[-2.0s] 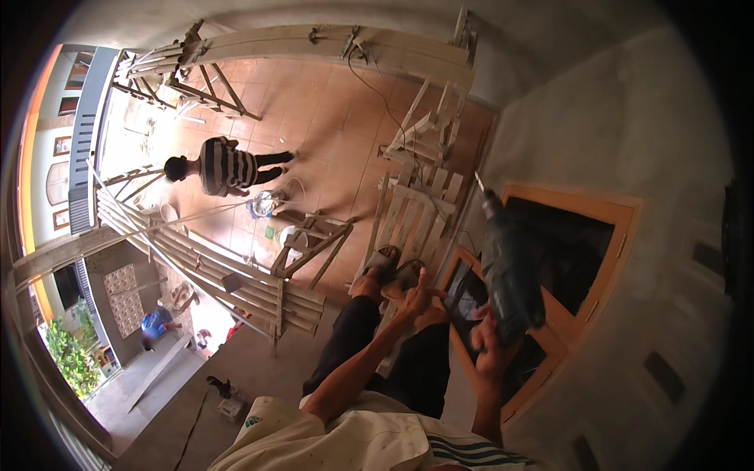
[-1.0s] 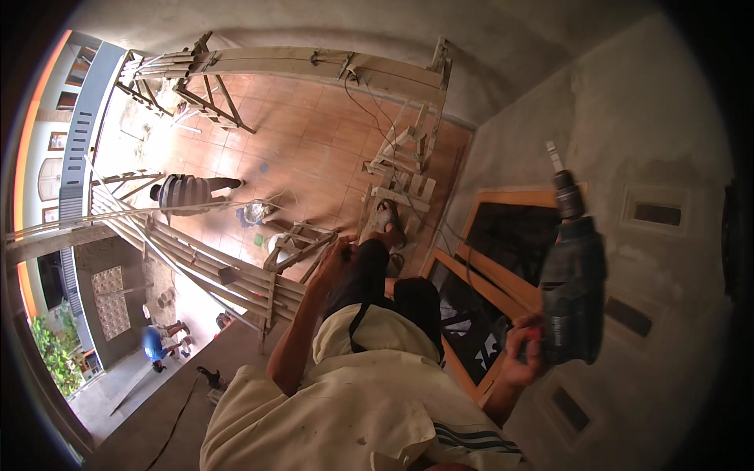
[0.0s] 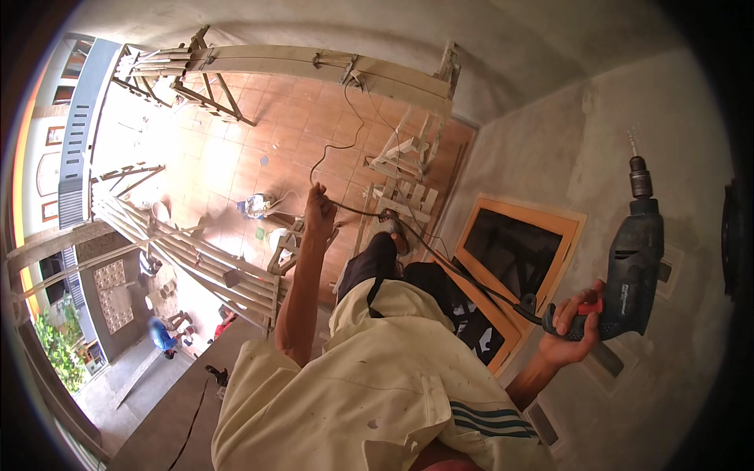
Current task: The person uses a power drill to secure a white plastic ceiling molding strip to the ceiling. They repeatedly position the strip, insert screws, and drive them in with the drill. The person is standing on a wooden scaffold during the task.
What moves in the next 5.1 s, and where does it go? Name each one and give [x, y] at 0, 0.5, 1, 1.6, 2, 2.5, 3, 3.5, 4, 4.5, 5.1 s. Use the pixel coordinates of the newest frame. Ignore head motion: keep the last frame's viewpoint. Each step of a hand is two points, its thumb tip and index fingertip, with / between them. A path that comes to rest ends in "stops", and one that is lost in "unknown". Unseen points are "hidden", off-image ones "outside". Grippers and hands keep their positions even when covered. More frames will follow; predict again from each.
dark corded power drill: [634, 268] [645, 250] [677, 155] outside outside hidden outside outside outside outside hidden
black power cord: [406, 230] [407, 233] [433, 188] [480, 70] outside outside outside hidden hidden hidden hidden
left hand: [319, 183]/[322, 189] [307, 189]/[315, 194] [291, 167]/[298, 171] [366, 53]/[370, 64] outside outside outside unknown
right hand: [597, 314]/[596, 278] [613, 299]/[609, 261] [653, 206]/[643, 166] outside outside unknown

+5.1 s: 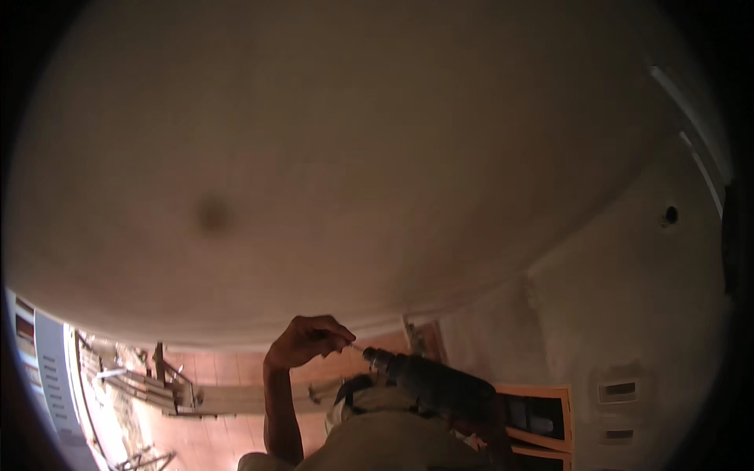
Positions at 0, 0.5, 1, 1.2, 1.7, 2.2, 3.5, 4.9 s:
dark corded power drill: [442, 386] [442, 376] [516, 354] [554, 333] [644, 264] [668, 202] [685, 200] [690, 203]
black power cord: hidden hidden hidden hidden [578, 310] [610, 271] [655, 240] [663, 248]
small black screw: [346, 341] [355, 309] [446, 234] [505, 206] [620, 128] hidden hidden [683, 114]
left hand: [340, 342]/[344, 337] [349, 295]/[357, 308] [379, 288]/[389, 276] [405, 282]/[410, 270] [629, 46]/[609, 53] unknown
right hand: [452, 418]/[447, 397] [445, 426]/[435, 403] [499, 407]/[487, 379] [535, 383]/[524, 357] [627, 308]/[620, 282] [654, 267]/[642, 235] [681, 178]/[662, 183] [690, 176]/[668, 173]

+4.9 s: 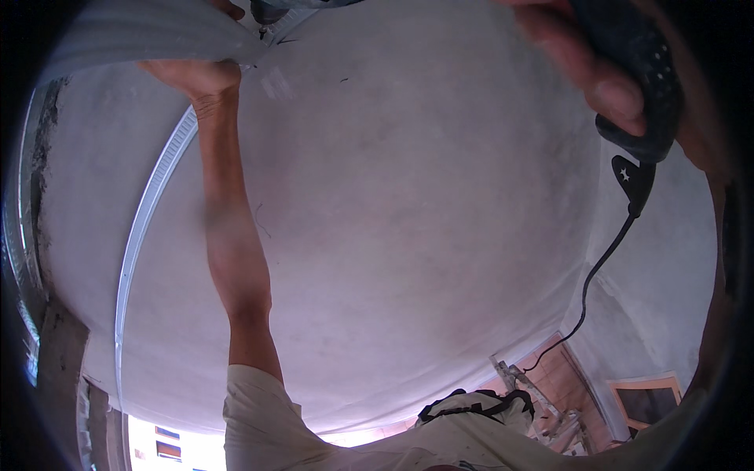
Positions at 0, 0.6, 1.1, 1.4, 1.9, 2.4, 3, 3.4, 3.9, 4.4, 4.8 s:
dark corded power drill: [624, 53] [616, 61] [607, 60] [602, 58] [513, 74] [530, 333] [522, 345] [495, 359] [488, 376] [492, 335] [535, 277]
black power cord: [586, 292] [570, 286] [568, 278] [566, 272] [539, 330] [504, 387] [488, 407] [475, 417] [460, 424] [472, 400] [481, 378]
small black screw: hidden hidden hidden hidden hidden hidden hidden hidden [396, 350] [398, 322] [412, 241]
long gray-white ceiling strip: [147, 32] [156, 25] [161, 26] [166, 25] [169, 14] hidden hidden hidden hidden hidden hidden
left hand: [184, 17]/[210, 3] [179, 17]/outside [199, 12]/[210, 1] [208, 12]/outside [139, 87]/[162, 90] [423, 335]/[432, 330] [413, 332]/[425, 336] [390, 346]/[405, 344] [381, 352]/[393, 352] [395, 316]/[403, 323] [415, 236]/[432, 244]
right hand: [518, 2]/[519, 65] [527, 1]/[524, 61] [520, 3]/[518, 61] [507, 6]/[507, 60] [604, 98]/[519, 124] [550, 383]/[518, 368] [543, 380]/[527, 372] [518, 393]/[506, 381] [502, 413]/[493, 395] [514, 366]/[505, 352] [561, 327]/[539, 315]

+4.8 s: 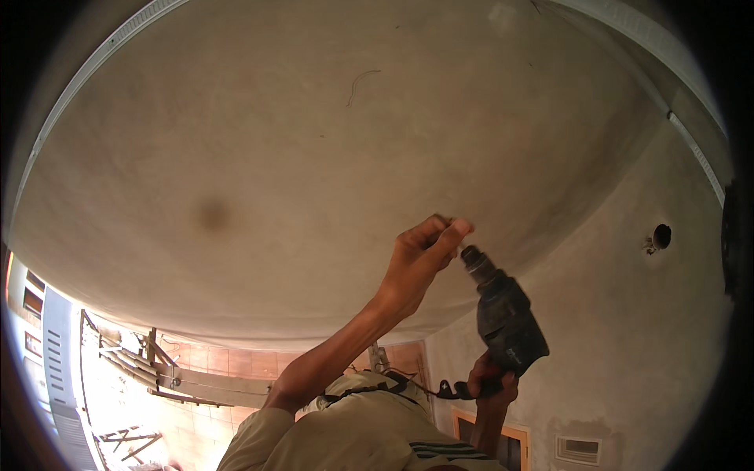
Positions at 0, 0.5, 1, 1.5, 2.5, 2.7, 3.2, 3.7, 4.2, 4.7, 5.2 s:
dark corded power drill: [509, 320] [594, 294] [670, 247] [648, 298] [651, 278] [623, 250] [635, 271] [632, 270] [637, 274] [624, 256] [594, 270]
black power cord: [412, 382] [445, 362] [502, 365] [526, 366] [556, 350] [539, 333] [550, 337] [550, 338] [560, 340] [556, 345] [511, 364]
small black screw: [450, 224] [565, 147] [606, 79] [605, 82] [602, 89] [560, 88] [586, 93] [590, 99] [597, 99] hidden hidden
left hand: [463, 224]/[464, 240] [427, 207]/[437, 198] unknown
right hand: [512, 376]/[490, 352] [582, 362]/[561, 325] [660, 316]/[640, 282] [649, 275]/[621, 267] [648, 238]/[617, 233] [634, 226]/[603, 223] [644, 237]/[612, 231] [645, 239]/[613, 232] [654, 242]/[619, 233] [650, 238]/[614, 231] [598, 338]/[567, 318]

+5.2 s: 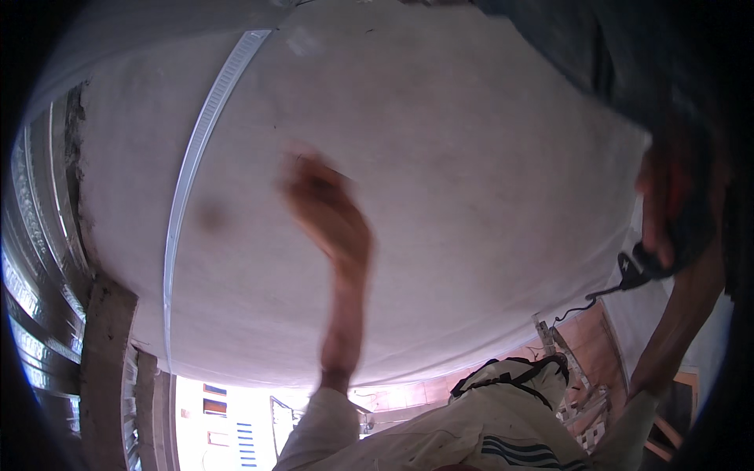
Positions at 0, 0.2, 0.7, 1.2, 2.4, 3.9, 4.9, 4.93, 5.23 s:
dark corded power drill: [619, 65] [626, 209] [580, 318] [583, 330] [577, 324] [600, 7] [634, 16] [634, 15] [623, 5]
black power cord: [587, 303] [571, 338] [522, 349] [518, 350] [521, 343] [605, 327] [609, 283] [607, 278] [606, 268]
small black screw: hidden hidden hidden [478, 269] [470, 264] outside outside stops
long gray-white ceiling strip: [135, 21] [135, 21] hidden hidden hidden [94, 50] [118, 26] stops
left hand: [322, 157]/[344, 148] [490, 324]/[496, 313] [451, 268]/[464, 255] [454, 260]/[470, 243] [448, 246]/[460, 229] [284, 27]/[218, 27] [282, 20]/[240, 21] [282, 17]/[240, 21] [279, 15]/[238, 31]
right hand: [711, 180]/[654, 177] [662, 304]/[616, 288] [603, 374]/[576, 353] [603, 385]/[589, 348] [602, 367]/[577, 348] unknown

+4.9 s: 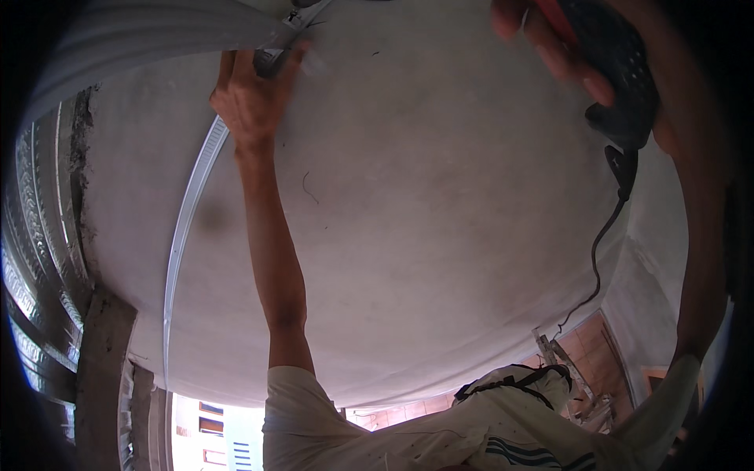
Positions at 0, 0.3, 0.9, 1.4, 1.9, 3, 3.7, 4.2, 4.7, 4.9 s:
dark corded power drill: [607, 53] [598, 47] [601, 11] [587, 1] [580, 12] outside outside [545, 67] [526, 297] [542, 317]
black power cord: [594, 261] [592, 253] [625, 247] [616, 235] [594, 232] [593, 240] [603, 249] [581, 350] hidden hidden
small black screw: [291, 16] [290, 21] [281, 17] [274, 23] [271, 36] [271, 27] [271, 29] [271, 30] [271, 30] hidden
long gray-white ceiling strip: [153, 31] [156, 31] [135, 66] [137, 73] [139, 78] [140, 57] [124, 75] [117, 63] [139, 38] hidden
left hand: [305, 46]/[266, 46] [302, 44]/[263, 56] [294, 41]/[250, 50] [286, 49]/[247, 52] [280, 60]/[246, 72] [281, 49]/[247, 56] [276, 60]/[243, 56] [279, 53]/[246, 49] [232, 96]/[210, 94] [413, 270]/[426, 256]
right hand: [540, 13]/[539, 31] [530, 11]/[533, 30] outside outside outside/[513, 7] outside outside [655, 137]/[569, 125] [551, 354]/[524, 315] [538, 373]/[534, 336]

